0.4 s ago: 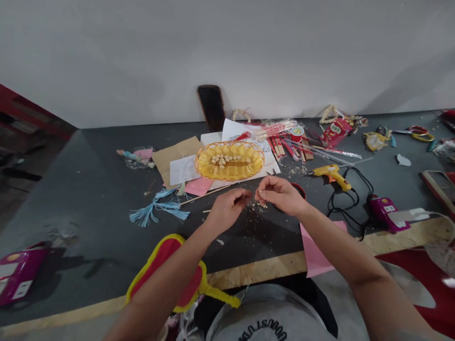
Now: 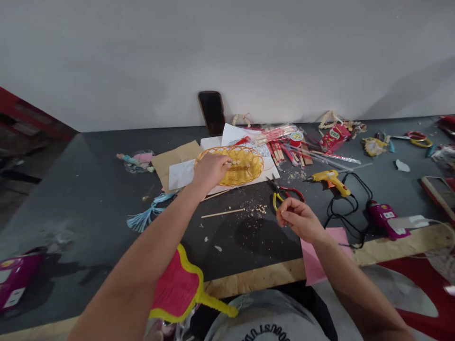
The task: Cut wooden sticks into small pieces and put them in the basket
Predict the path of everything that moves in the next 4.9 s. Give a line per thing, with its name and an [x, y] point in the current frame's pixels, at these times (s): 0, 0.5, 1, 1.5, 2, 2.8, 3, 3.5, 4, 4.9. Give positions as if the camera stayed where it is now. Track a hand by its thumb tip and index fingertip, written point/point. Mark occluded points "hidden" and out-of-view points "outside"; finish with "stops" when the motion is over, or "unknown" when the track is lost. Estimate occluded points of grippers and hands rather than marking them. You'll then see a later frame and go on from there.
left hand: [227, 165]/[230, 162] [244, 197]/[248, 192] [252, 211]/[253, 215] [252, 216]/[254, 218] [223, 219]/[225, 216] [225, 228]/[229, 223] [231, 216]/[234, 213] [218, 212]/[222, 212] [228, 215]/[230, 211] [230, 206]/[231, 204]
right hand: [281, 212]/[284, 213] [268, 209]/[270, 209] [258, 213]/[252, 214] [256, 213]/[258, 220] [272, 190]/[269, 188] [291, 171]/[289, 170] [287, 180]/[282, 173] [245, 209]/[245, 208] [268, 206]/[266, 209] [253, 209]/[255, 210]

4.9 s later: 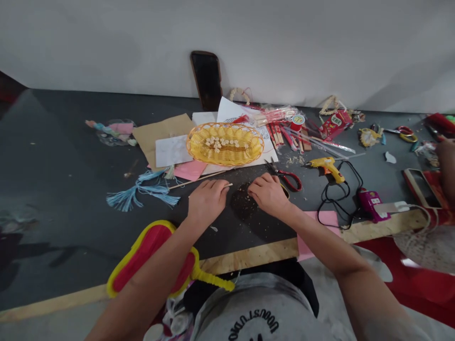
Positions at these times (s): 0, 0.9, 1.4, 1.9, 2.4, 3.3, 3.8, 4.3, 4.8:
scissors with red and yellow handles: [282, 176] [282, 176] [282, 176] [282, 179] [297, 185] [299, 166] [291, 173] [270, 186] [258, 194]
left hand: [226, 187]/[227, 186] [227, 189]/[229, 186] [229, 188]/[230, 182] [237, 191]/[239, 183] [258, 184]/[259, 186] [254, 188]/[258, 187] [257, 188]/[257, 191] [242, 183]/[240, 180] [237, 185]/[233, 183]
right hand: [250, 192]/[251, 193] [243, 190]/[243, 190] [279, 178]/[275, 176] [284, 185]/[283, 175] [291, 188]/[293, 177] [289, 162]/[293, 154] [279, 169]/[285, 158] [261, 193]/[263, 175] [254, 201]/[251, 183]

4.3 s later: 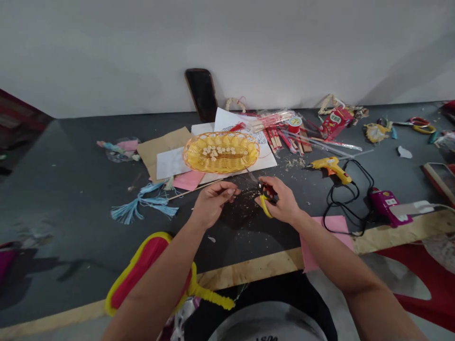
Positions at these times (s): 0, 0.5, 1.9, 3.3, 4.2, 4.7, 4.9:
scissors with red and yellow handles: [262, 191] [251, 201] [248, 201] [273, 177] [264, 189] [259, 197] [258, 198]
small wooden piece: [234, 192] [225, 192] hidden hidden hidden hidden hidden
left hand: [237, 190]/[236, 187] [230, 192]/[227, 190] [237, 197]/[226, 189] [249, 200]/[251, 198] [248, 193]/[246, 195] [253, 203]/[250, 203] [252, 202]/[250, 205]
right hand: [257, 200]/[258, 180] [252, 208]/[247, 190] [252, 208]/[245, 192] [268, 181]/[273, 167] [258, 197]/[261, 180] [255, 204]/[255, 189] [256, 205]/[255, 190]

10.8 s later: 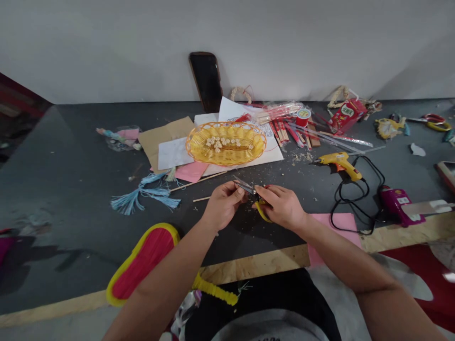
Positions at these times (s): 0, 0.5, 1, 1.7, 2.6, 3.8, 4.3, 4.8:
scissors with red and yellow handles: [256, 195] [278, 173] [276, 174] [270, 178] [252, 198] [251, 199] [258, 192] [251, 197]
left hand: [249, 190]/[243, 194] [252, 196]/[255, 197] [250, 194]/[251, 196] [228, 182]/[232, 180] [236, 193]/[240, 195] [237, 196]/[241, 202] [237, 191]/[242, 192] [239, 194]/[242, 194]
right hand: [257, 202]/[253, 189] [273, 181]/[277, 167] [270, 183]/[274, 168] [266, 187]/[269, 173] [249, 211]/[247, 192] [248, 213]/[247, 194] [254, 203]/[253, 185] [248, 208]/[246, 190]

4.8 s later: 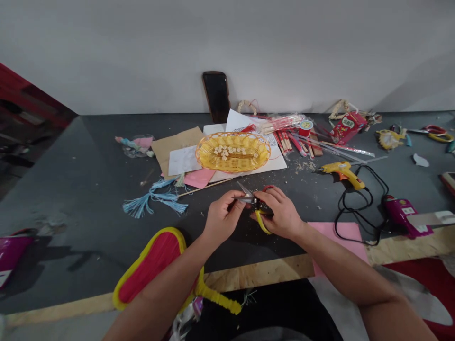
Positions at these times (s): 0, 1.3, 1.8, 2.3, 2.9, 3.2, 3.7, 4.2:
left hand: [245, 199]/[247, 200] [244, 202]/[246, 203] [246, 204]/[246, 210] [244, 202]/[246, 203] [247, 202]/[247, 206] stops
right hand: [253, 214]/[251, 196] [252, 215]/[249, 194] [250, 218]/[248, 197] [252, 214]/[252, 195] [249, 217]/[262, 207] [250, 219]/[258, 205] [252, 220]/[259, 208] [255, 219]/[260, 212]

